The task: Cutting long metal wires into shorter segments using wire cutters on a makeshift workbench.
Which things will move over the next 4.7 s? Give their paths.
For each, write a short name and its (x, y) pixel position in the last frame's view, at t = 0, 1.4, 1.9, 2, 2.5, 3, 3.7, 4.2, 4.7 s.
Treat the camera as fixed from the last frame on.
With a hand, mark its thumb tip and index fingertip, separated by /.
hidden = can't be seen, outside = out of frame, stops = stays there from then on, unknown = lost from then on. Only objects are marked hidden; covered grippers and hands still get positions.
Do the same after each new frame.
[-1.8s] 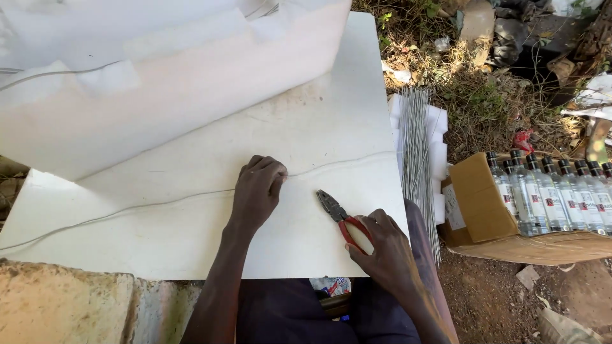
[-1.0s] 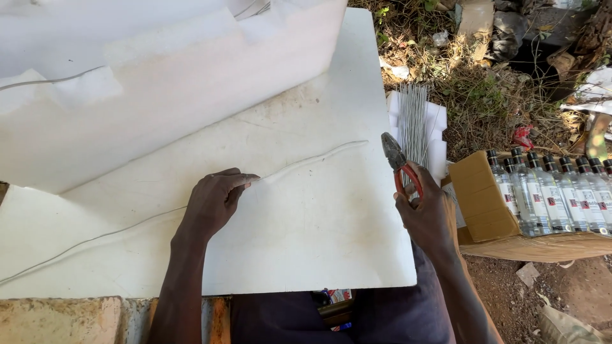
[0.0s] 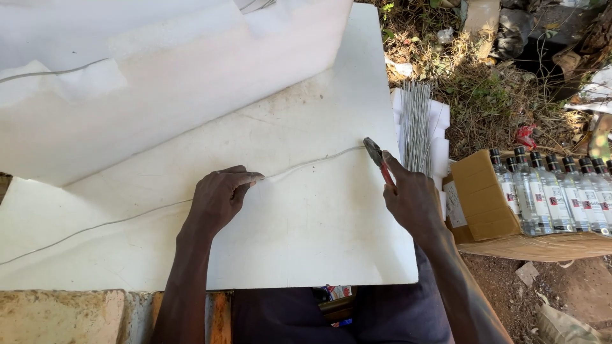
long grey metal wire: (184, 202) (179, 205) (179, 200) (178, 200) (179, 200) (178, 201) (186, 201) (194, 193) (198, 184)
red-handled cutting pliers: (382, 166) (382, 162) (400, 159) (396, 161) (377, 177) (369, 170) (367, 168) (366, 179) (365, 163)
left hand: (251, 180)/(261, 177) (253, 185)/(261, 184) (252, 182)/(259, 179) (252, 180)/(259, 177) (254, 181)/(260, 178) (251, 181)/(250, 192) (255, 184)/(252, 193) (260, 184)/(252, 195) (264, 169)/(256, 183)
right hand: (390, 189)/(384, 155) (387, 188)/(387, 151) (395, 186)/(405, 151) (392, 186)/(399, 151) (384, 200)/(381, 167) (376, 195)/(373, 161) (374, 193)/(372, 158) (373, 204)/(371, 170) (369, 190)/(371, 155)

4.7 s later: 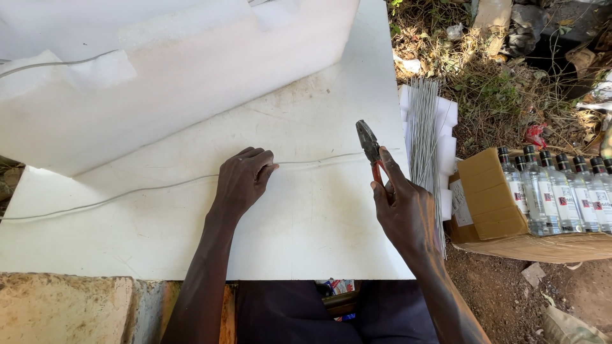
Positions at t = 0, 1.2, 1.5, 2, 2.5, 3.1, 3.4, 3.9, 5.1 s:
red-handled cutting pliers: (374, 159) (374, 174) (381, 171) (368, 168) (360, 169) (376, 166) (372, 174) (411, 172) (379, 177)
right hand: (377, 186)/(380, 150) (383, 199)/(374, 167) (388, 194)/(383, 160) (375, 194)/(372, 157) (368, 194)/(362, 161) (383, 192)/(381, 158) (379, 198)/(376, 166) (411, 194)/(415, 163) (386, 200)/(385, 169)

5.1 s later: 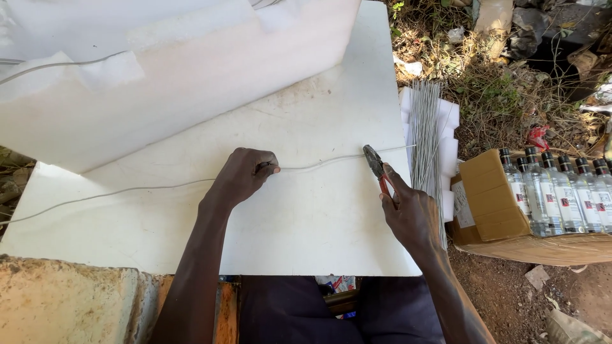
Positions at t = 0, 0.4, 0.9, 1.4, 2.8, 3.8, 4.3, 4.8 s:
long grey metal wire: (207, 180) (208, 178) (207, 183) (207, 182) (208, 200) stops
red-handled cutting pliers: (381, 175) (362, 165) (355, 180) (356, 175) (384, 183) stops
left hand: (273, 171)/(270, 178) (273, 171)/(270, 179) (274, 173)/(268, 180) (275, 171)/(272, 179) (269, 182)/(266, 188) stops
right hand: (387, 198)/(386, 167) (371, 192)/(368, 158) (364, 203)/(358, 170) (366, 198)/(361, 167) (378, 206)/(392, 177) stops

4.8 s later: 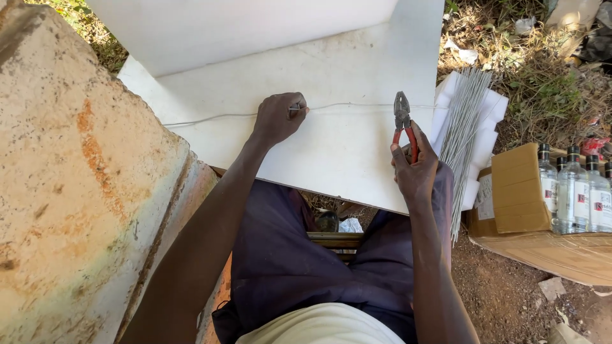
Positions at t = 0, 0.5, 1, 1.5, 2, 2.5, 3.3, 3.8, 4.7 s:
long grey metal wire: (251, 115) (249, 115) (249, 116) (253, 116) (252, 117) (253, 116) (244, 117) (245, 120) (262, 126)
red-handled cutting pliers: (403, 125) (402, 125) (401, 126) (364, 111) (368, 110) (358, 127) (382, 131) (384, 134) (364, 139)
left hand: (302, 110)/(301, 114) (302, 110)/(300, 112) (301, 109)/(301, 115) (309, 111)/(299, 117) (307, 110)/(296, 116) (309, 114)/(300, 117) (298, 114)/(296, 119) (304, 115)/(296, 122) (317, 128)/(309, 128)
right hand: (395, 145)/(414, 121) (394, 145)/(412, 121) (392, 147)/(411, 122) (366, 134)/(371, 104) (368, 134)/(374, 103) (361, 146)/(361, 118) (375, 152)/(389, 127) (378, 153)/(391, 130) (362, 162)/(371, 135)

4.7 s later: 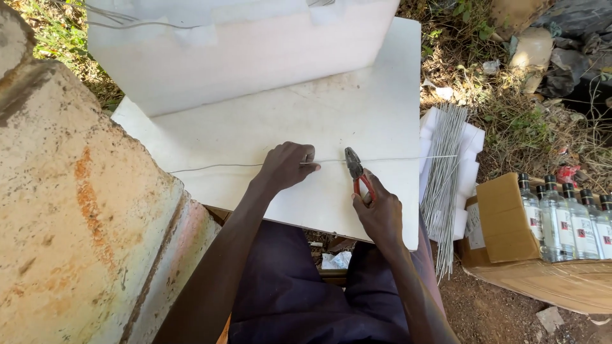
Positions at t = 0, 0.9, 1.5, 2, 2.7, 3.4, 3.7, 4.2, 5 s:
long grey metal wire: (258, 165) (254, 158) (254, 155) (253, 163) (247, 155) (251, 155) (252, 154) (253, 154) (238, 151)
red-handled cutting pliers: (358, 176) (361, 170) (353, 167) (347, 157) (352, 184) (394, 171) (393, 170) (393, 176) (405, 168)
left hand: (312, 166)/(304, 166) (305, 154)/(301, 161) (303, 154)/(304, 157) (302, 154)/(294, 165) (299, 149)/(294, 155) (298, 154)/(296, 157) (300, 153)/(296, 158) stops
right hand: (357, 198)/(365, 172) (362, 192)/(366, 168) (358, 187)/(359, 161) (349, 178)/(354, 149) (352, 207)/(360, 180) (389, 196)/(399, 172) (391, 194)/(398, 167) (387, 198)/(400, 173) (403, 185)/(409, 163)

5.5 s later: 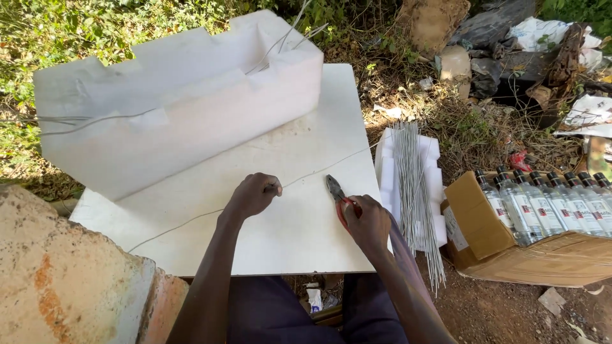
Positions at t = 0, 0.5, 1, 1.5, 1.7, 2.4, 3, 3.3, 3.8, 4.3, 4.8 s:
long grey metal wire: (218, 210) (277, 192) (254, 169) (263, 162) (265, 167) (251, 180) (251, 183) (256, 175) (251, 181) (270, 174) (259, 132)
left hand: (273, 192)/(277, 198) (300, 192)/(304, 201) (277, 177)/(280, 182) (276, 182)/(290, 169) (294, 184)/(303, 176) (291, 189)/(294, 192) (281, 190)/(287, 192) (257, 185)/(288, 189) (272, 185)/(292, 198) (304, 183)/(320, 194) (284, 140)/(309, 156)
right hand: (350, 205)/(348, 199) (350, 201)/(351, 175) (411, 219)/(403, 212) (408, 246)/(403, 235) (408, 253)/(400, 242) (416, 253)/(409, 241) (424, 254)/(409, 240) (418, 252)/(412, 238) (420, 251)/(415, 239) (353, 211)/(344, 208) (322, 170)/(314, 174)

